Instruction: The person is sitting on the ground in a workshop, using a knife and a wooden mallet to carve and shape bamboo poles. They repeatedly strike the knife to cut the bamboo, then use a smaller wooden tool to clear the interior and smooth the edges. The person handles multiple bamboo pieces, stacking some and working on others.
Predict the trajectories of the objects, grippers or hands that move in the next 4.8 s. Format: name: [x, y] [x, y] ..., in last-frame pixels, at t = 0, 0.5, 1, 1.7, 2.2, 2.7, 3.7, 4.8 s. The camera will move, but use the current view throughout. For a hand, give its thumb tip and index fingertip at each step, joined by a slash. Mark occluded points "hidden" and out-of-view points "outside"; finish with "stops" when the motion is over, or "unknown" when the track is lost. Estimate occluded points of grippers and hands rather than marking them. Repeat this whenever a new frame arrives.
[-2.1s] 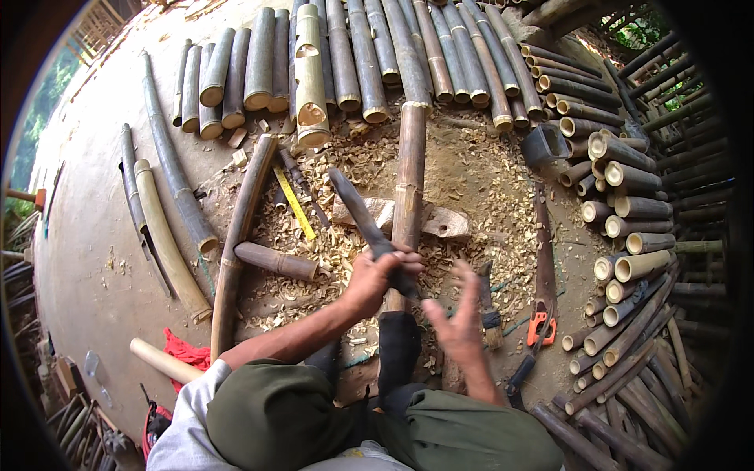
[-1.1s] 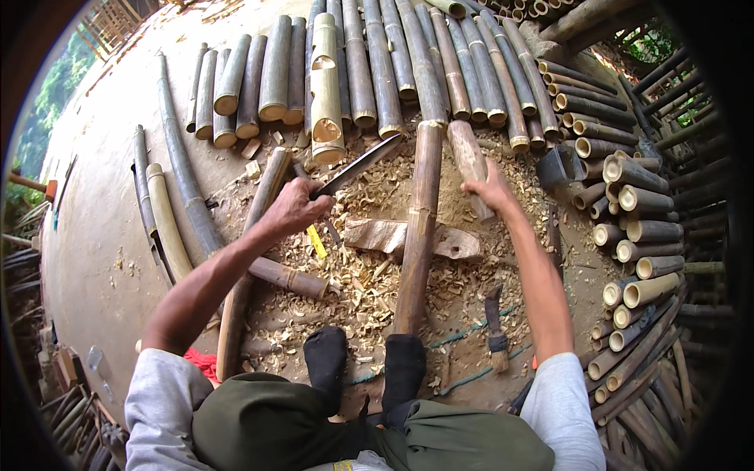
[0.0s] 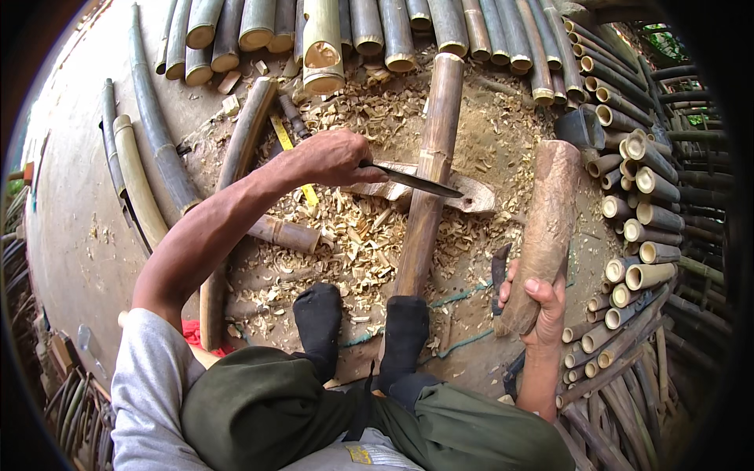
long straight knife with dark handle: [403, 179] [401, 178] [397, 177] [408, 179] [431, 148] [382, 235] [382, 225] [375, 220]
wooden club mallet: [542, 235] [542, 219] [524, 119] [570, 148] [599, 165] [551, 211] [437, 283] [390, 308]
left hand: [383, 180]/[349, 172] [379, 181]/[347, 172] [374, 180]/[349, 172] [384, 181]/[355, 171] [394, 141]/[372, 140] [349, 236]/[344, 221] [340, 218]/[337, 217] [335, 213]/[334, 211]
right hand: [531, 281]/[524, 254] [534, 273]/[537, 231] [534, 189]/[538, 137] [503, 204]/[520, 166] [580, 216]/[568, 183] [540, 245]/[535, 238] [475, 248]/[474, 242] [446, 267]/[446, 265]

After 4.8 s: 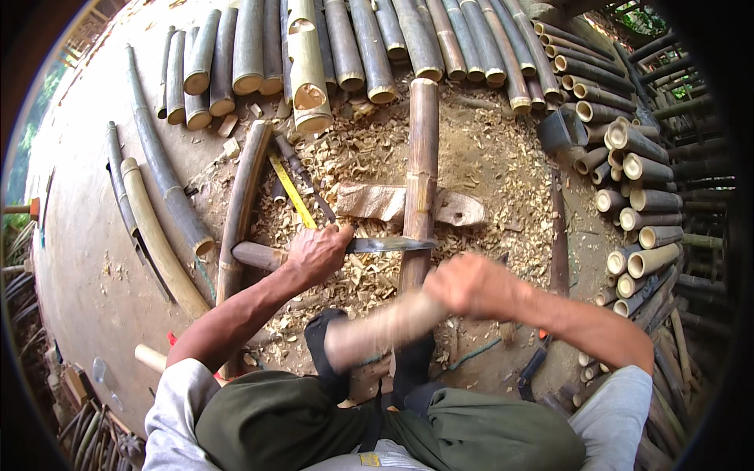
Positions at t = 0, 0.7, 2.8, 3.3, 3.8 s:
long straight knife with dark handle: [377, 245] [377, 240] [391, 203] [402, 204] [395, 203]
wooden club mallet: [395, 325] [419, 284] [514, 184] [487, 160] [439, 196]
left hand: [339, 241]/[338, 239] [348, 243]/[348, 229] [377, 211]/[343, 208] [377, 211]/[355, 206] [382, 212]/[358, 205]
right hand: [446, 282]/[445, 280] [475, 267]/[470, 248] [500, 248]/[511, 211] [472, 230]/[484, 197] [470, 231]/[480, 193]

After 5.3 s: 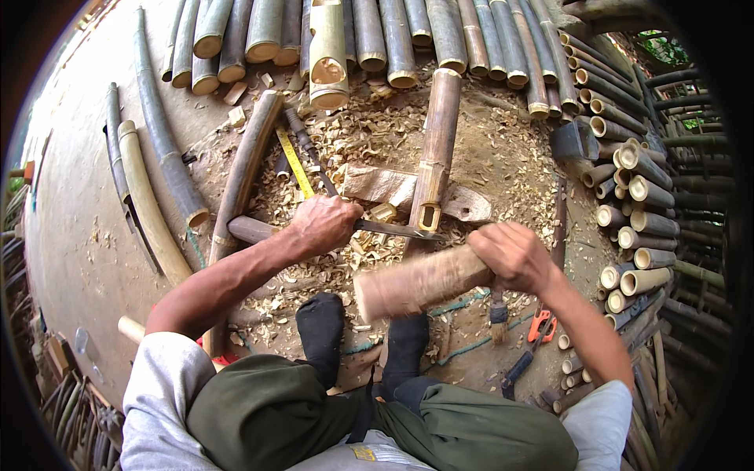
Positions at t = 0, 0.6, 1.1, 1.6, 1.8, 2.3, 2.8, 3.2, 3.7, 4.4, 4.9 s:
long straight knife with dark handle: [384, 230] [385, 226] [383, 222] [370, 215] [375, 196] [379, 191] [380, 192] [377, 194] [404, 203] [399, 203] [386, 188]
wooden club mallet: [429, 280] [425, 322] [409, 280] [431, 229] [465, 157] [493, 181] [465, 180] [450, 168] [500, 196] [481, 255] [461, 302]
left hand: [350, 217]/[342, 221] [348, 217]/[344, 216] [345, 214]/[342, 212] [349, 208]/[347, 204] [369, 210]/[366, 205] [361, 194]/[330, 188] [360, 197]/[331, 190] [358, 200]/[331, 194] [383, 211]/[353, 207] [381, 209]/[350, 203] [379, 223]/[377, 229]
right hand: [470, 249]/[473, 230] [457, 260]/[456, 251] [462, 254]/[457, 248] [482, 228]/[475, 208] [491, 216]/[504, 183] [488, 228]/[503, 185] [451, 234]/[474, 190] [444, 229]/[459, 190] [494, 240]/[508, 203] [480, 286]/[498, 257] [459, 322]/[488, 297]

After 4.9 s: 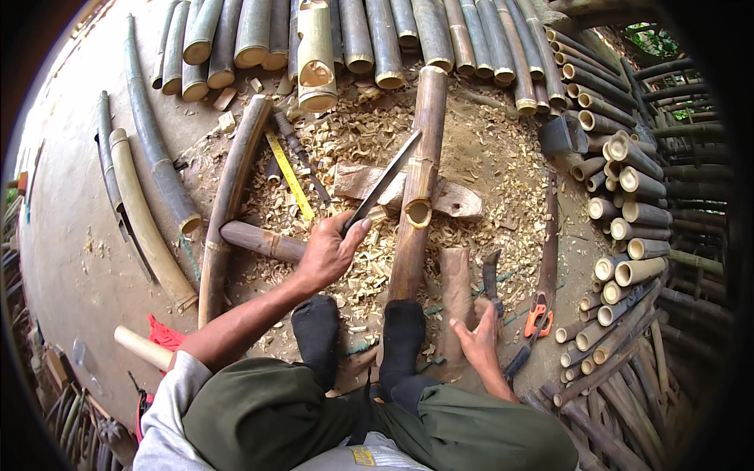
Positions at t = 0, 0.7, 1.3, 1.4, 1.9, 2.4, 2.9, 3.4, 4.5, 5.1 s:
long straight knife with dark handle: [377, 188] [530, 251] [518, 251] stops
wooden club mallet: [456, 300] [448, 282] stops
curved carving knife with wrapped wooden handle: [491, 288] [491, 288] [491, 288] [491, 288] [594, 285] [579, 149] [585, 184] [454, 296] [456, 227] [387, 280]
left hand: [371, 224]/[369, 230] [400, 198]/[390, 203] [294, 339]/[305, 345] [273, 328]/[282, 333] [192, 255]/[201, 258] [283, 214]/[286, 218] [365, 238]/[357, 222] [469, 262]/[498, 197] [480, 241]/[480, 170] [365, 322]/[351, 280]
right hand: [455, 319]/[483, 294] [523, 268]/[536, 268] [480, 305]/[500, 297] [482, 312]/[499, 307] [580, 298]/[568, 296] [589, 145]/[583, 156] [588, 179]/[575, 171] [472, 247]/[458, 227] [467, 232]/[464, 217] [415, 248]/[391, 258]

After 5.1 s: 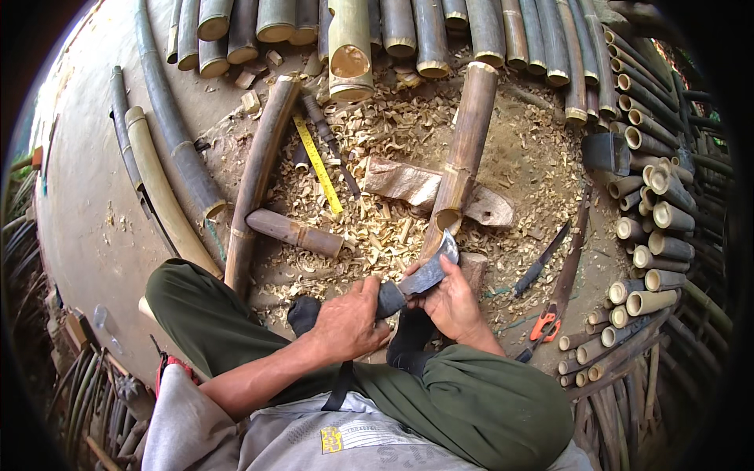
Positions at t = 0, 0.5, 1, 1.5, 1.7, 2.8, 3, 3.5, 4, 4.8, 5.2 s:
curved carving knife with wrapped wooden handle: [410, 285] [406, 268] [407, 281] [408, 251] [399, 253] [402, 265] [413, 233] [471, 261] [512, 210] [489, 284] [470, 300]
left hand: [383, 323]/[375, 280] [370, 286]/[364, 272] [405, 316]/[391, 296] [376, 268]/[373, 251] [380, 280]/[363, 263] [393, 299]/[378, 283] [387, 241]/[380, 233] [480, 321]/[500, 305] [504, 227]/[517, 167] [490, 296]/[524, 241] [303, 191]/[267, 164]
right hand: [441, 257]/[416, 264] [440, 248]/[419, 255] [422, 246]/[412, 258] [438, 234]/[423, 231] [431, 230]/[416, 231] [426, 238]/[412, 250] [445, 222]/[427, 219] [470, 267]/[460, 264] [494, 208]/[496, 200] [480, 293]/[479, 263] [479, 264]/[464, 269]

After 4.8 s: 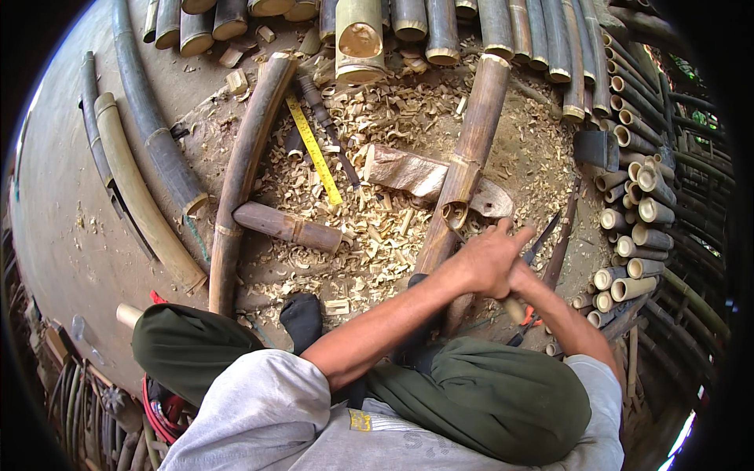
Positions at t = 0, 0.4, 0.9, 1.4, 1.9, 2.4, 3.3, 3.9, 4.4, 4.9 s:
curved carving knife with wrapped wooden handle: [489, 273] [474, 292] [483, 262] [493, 258] hidden hidden [495, 261] [479, 300] [515, 226] [503, 233]
T-shaped bamboo pole with short crosspiece: [237, 186] [237, 186] [226, 204] [379, 197] [501, 316] [503, 302] [345, 101] [234, 120] stops
left hand: [495, 286]/[526, 231] [300, 183]/[257, 153] [234, 245]/[209, 231] [407, 311]/[376, 255] [485, 383]/[483, 350] [491, 374]/[492, 329] [366, 226]/[324, 179] [487, 274]/[529, 230] [516, 237]/[552, 203] [515, 251]/[526, 190]
right hand: [475, 281]/[472, 251] [484, 255]/[467, 260] [478, 264]/[484, 262] [483, 261]/[488, 258] [478, 270]/[490, 257] [475, 272]/[489, 257] [481, 266]/[492, 253] [469, 260]/[465, 253] [503, 222]/[505, 206] [496, 238]/[490, 222]

